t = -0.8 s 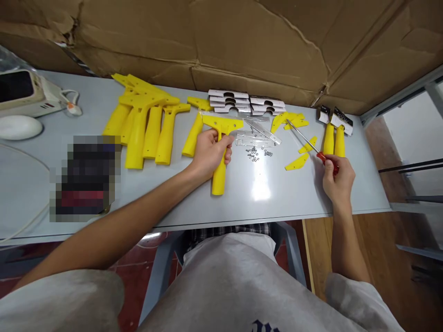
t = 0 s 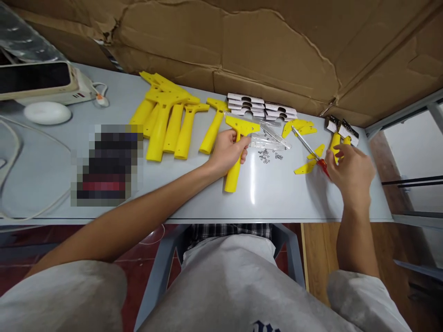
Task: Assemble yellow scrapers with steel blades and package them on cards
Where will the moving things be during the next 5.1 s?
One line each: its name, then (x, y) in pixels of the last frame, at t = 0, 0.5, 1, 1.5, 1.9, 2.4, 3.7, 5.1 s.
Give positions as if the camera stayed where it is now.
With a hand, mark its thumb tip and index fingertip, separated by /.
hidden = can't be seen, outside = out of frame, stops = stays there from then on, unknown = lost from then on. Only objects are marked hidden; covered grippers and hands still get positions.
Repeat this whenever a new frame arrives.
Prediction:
yellow scraper with steel blade: (238, 149) (237, 149) (237, 149) (236, 149) (238, 146) (240, 145) (247, 158) (248, 156)
left hand: (250, 141)/(244, 143) (250, 141)/(243, 145) (250, 141)/(244, 145) (249, 140)/(244, 145) (247, 125)/(246, 142) (250, 124)/(249, 135) (263, 147)/(258, 149) (263, 151)/(255, 148)
right hand: (326, 152)/(330, 150) (309, 136)/(304, 127) (305, 139)/(304, 132) (286, 157)/(278, 155) (283, 159)/(278, 159) (282, 158)/(281, 159) (270, 145)/(269, 147) (266, 144)/(266, 145)

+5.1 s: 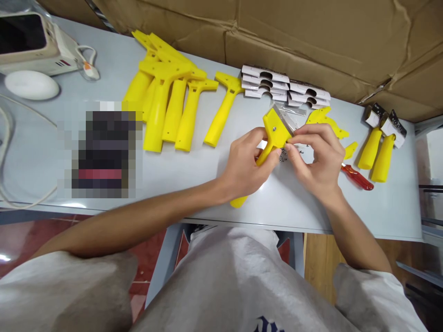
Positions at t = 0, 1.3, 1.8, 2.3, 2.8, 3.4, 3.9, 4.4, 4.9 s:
yellow scraper with steel blade: (263, 156) (259, 147) (252, 134) (257, 136) (264, 157) (263, 156) (267, 158) (271, 160) (273, 168)
left hand: (283, 152)/(274, 148) (278, 152)/(274, 134) (272, 138)/(260, 96) (280, 138)/(280, 125) (285, 139)/(283, 133) (284, 143)/(284, 134) (288, 164)/(284, 136) (289, 159)/(286, 139) (296, 170)/(290, 153)
right hand: (289, 145)/(288, 143) (306, 128)/(305, 132) (307, 149)/(300, 147) (305, 152)/(297, 150) (307, 152)/(297, 133) (306, 155)/(296, 148) (300, 149)/(297, 149) (314, 137)/(315, 134) (297, 145)/(299, 145)

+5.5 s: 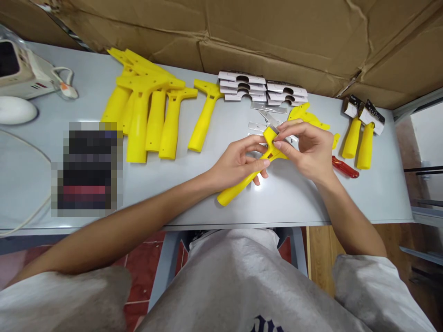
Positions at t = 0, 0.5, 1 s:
yellow scraper with steel blade: (257, 166) (257, 166) (253, 158)
left hand: (279, 164)/(271, 150) (279, 166)/(271, 149) (268, 146)/(261, 136)

